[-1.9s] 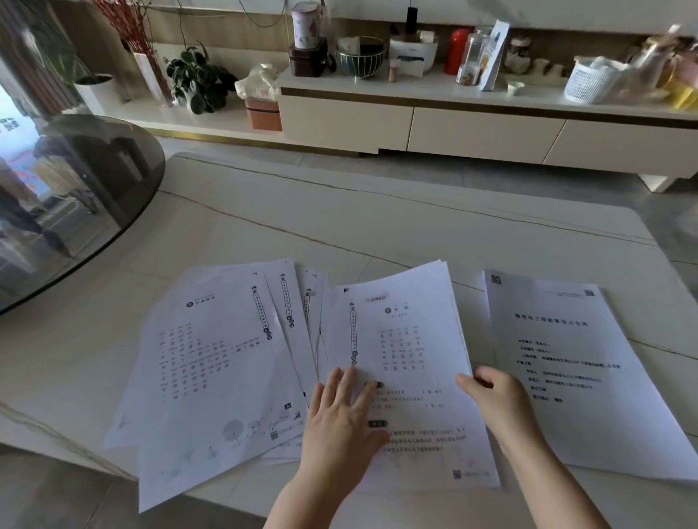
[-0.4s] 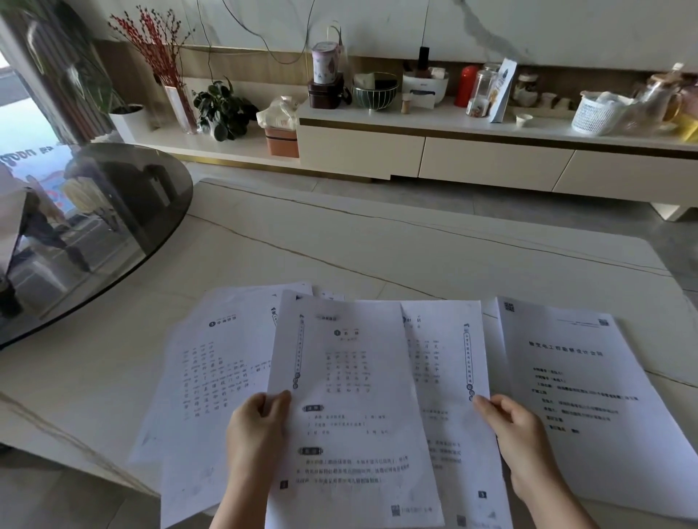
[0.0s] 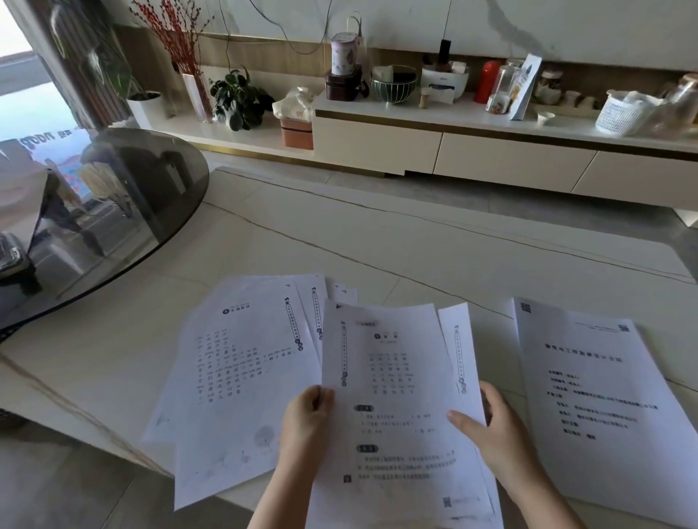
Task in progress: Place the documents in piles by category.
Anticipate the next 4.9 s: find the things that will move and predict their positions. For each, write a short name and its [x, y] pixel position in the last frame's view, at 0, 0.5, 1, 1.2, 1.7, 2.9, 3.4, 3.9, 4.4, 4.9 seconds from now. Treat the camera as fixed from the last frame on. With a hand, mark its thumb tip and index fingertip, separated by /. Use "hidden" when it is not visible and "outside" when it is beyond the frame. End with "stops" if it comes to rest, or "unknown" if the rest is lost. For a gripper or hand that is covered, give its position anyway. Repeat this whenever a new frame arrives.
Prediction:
stack of printed poem worksheets: [398, 414] [398, 332] [280, 358] [271, 372] [335, 390] [297, 436] [427, 393] [467, 380] [475, 400] [490, 402]
left hand: [327, 391]/[338, 408] [259, 381]/[261, 362] [171, 381]/[153, 354] [213, 377]/[184, 352] [294, 420]/[269, 377] [224, 448]/[232, 418] [347, 433]/[309, 364] [360, 362]/[345, 365] [398, 368]/[367, 350] [385, 368]/[374, 369]
right hand: [446, 412]/[454, 388] [453, 352]/[441, 350] [330, 356]/[315, 338] [328, 356]/[335, 327] [371, 381]/[393, 341] [359, 391]/[397, 333] [510, 363]/[508, 337] [555, 367]/[539, 341] [556, 355]/[560, 316] [582, 373]/[578, 335]

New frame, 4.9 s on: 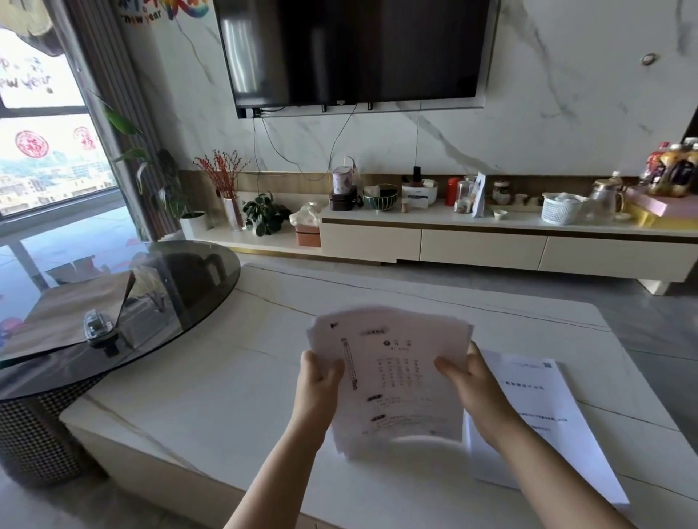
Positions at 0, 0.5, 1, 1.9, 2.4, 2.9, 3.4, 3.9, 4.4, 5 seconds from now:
stack of printed poem worksheets: [393, 376] [394, 382] [394, 372] [396, 367] [398, 367] [396, 360] [384, 357] [375, 352] [289, 377] [264, 382]
left hand: [336, 361]/[331, 363] [341, 367]/[343, 359] [348, 357]/[338, 354] [362, 338]/[348, 337] [337, 303]/[339, 314] [340, 289]/[334, 298] [339, 357]/[332, 356] [327, 379]/[326, 374] [261, 405]/[266, 402] [252, 399]/[251, 407]
right hand: [436, 354]/[436, 336] [439, 372]/[430, 353] [435, 358]/[438, 345] [444, 295]/[444, 308] [429, 351]/[426, 340] [431, 355]/[429, 341] [416, 367]/[415, 351] [409, 383]/[405, 372] [342, 386]/[344, 378] [307, 395]/[312, 384]

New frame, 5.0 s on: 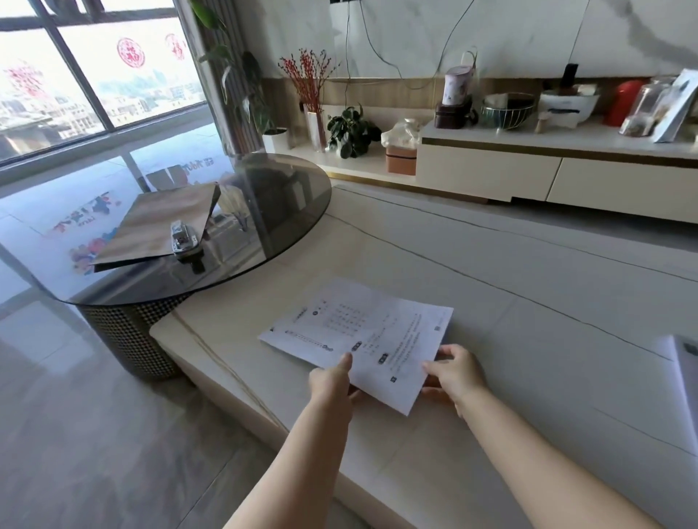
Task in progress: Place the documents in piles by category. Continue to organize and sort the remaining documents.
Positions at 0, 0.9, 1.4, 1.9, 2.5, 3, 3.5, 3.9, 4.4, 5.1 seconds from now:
document stack with QR-coded cover: [688, 382] [688, 382] [638, 421] [641, 472] [614, 481] [577, 476] [581, 485] [570, 480] [567, 487] [581, 478]
left hand: [354, 357]/[350, 366] outside outside outside outside/[694, 489] outside outside outside outside outside
right hand: [424, 364]/[430, 351] outside outside outside outside outside outside outside outside outside

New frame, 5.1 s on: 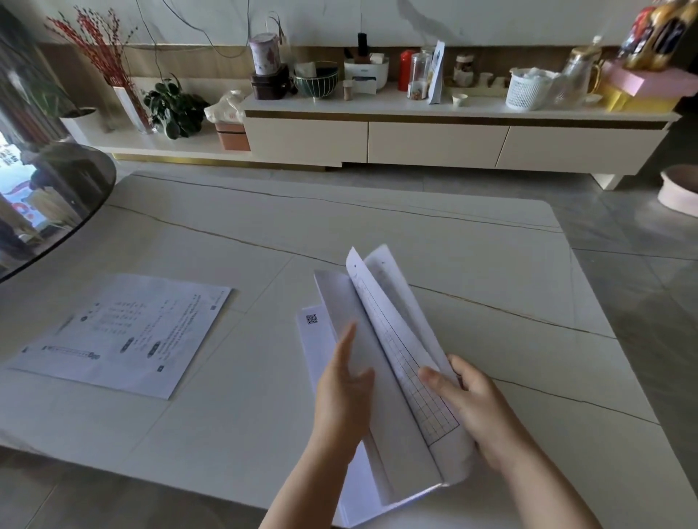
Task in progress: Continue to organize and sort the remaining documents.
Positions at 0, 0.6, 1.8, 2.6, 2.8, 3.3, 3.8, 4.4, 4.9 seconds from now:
document stack with QR-coded cover: [384, 384] [390, 383] [372, 380] [370, 387] [363, 386] [361, 394] stops
left hand: [368, 369]/[361, 317] [398, 360]/[389, 352] [382, 359]/[399, 370] [369, 381]/[382, 377] [361, 374]/[385, 378] [353, 387]/[363, 389] [356, 373]/[379, 376] [355, 379]/[370, 382] [353, 382]/[366, 381]
right hand: [415, 367]/[414, 363] [411, 392]/[412, 384] [382, 398]/[381, 359] [370, 422]/[383, 359] [379, 407]/[376, 370] [431, 365]/[430, 343] [382, 403]/[372, 380] [375, 416]/[384, 361] [402, 385]/[390, 377]

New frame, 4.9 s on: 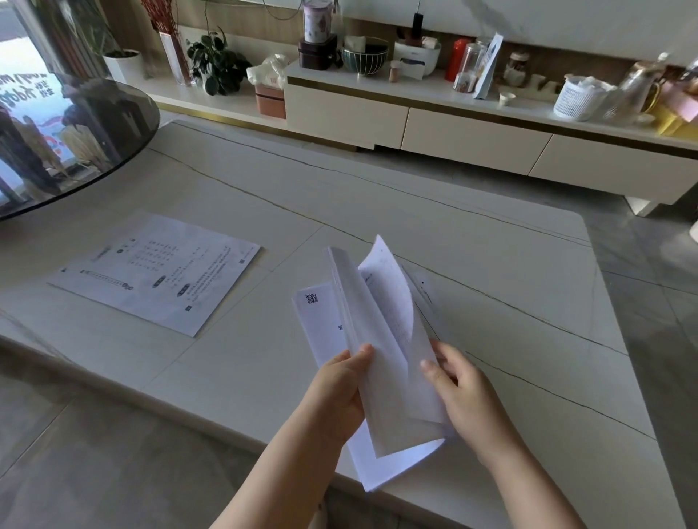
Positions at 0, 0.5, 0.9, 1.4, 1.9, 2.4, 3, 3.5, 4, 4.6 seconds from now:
right hand: [421, 358]/[411, 348] [372, 394]/[395, 341] [409, 366]/[403, 366] [371, 406]/[389, 345] [401, 370]/[391, 358] [392, 379]/[405, 331] [438, 340]/[430, 332] [379, 382]/[397, 337] [421, 342]/[412, 340] [420, 359]/[433, 357]

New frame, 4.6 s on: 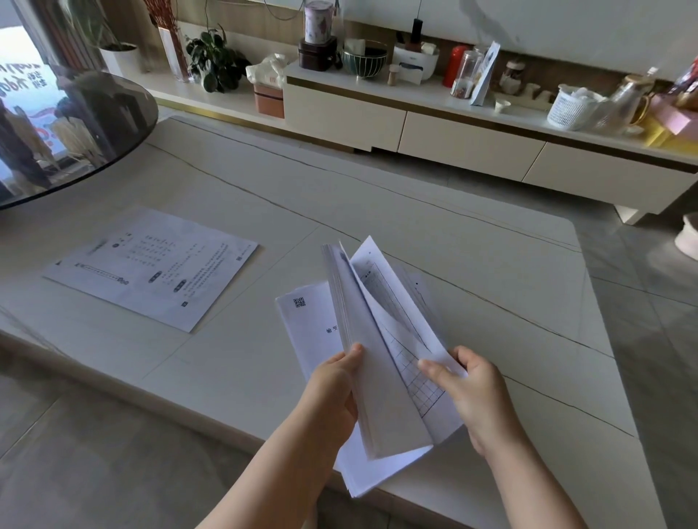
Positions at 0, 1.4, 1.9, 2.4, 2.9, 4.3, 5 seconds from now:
document stack with QR-coded cover: [369, 365] [365, 367] [359, 376] [361, 375] [376, 338] [372, 348] [380, 344]
fanned document stack with QR-coded cover: hidden [405, 340] [410, 353] [415, 354] [436, 320] [492, 268] [492, 268]
left hand: [363, 349]/[378, 356] [354, 351]/[367, 353] [352, 360]/[362, 362] [352, 360]/[360, 366] [362, 322]/[372, 334] [387, 334]/[402, 340] [365, 326]/[381, 330]
right hand: [414, 357]/[427, 356] [440, 356]/[448, 339] [449, 382]/[477, 369] [442, 389]/[449, 375] [490, 352]/[488, 340] [404, 359]/[407, 335] [459, 329]/[440, 342]

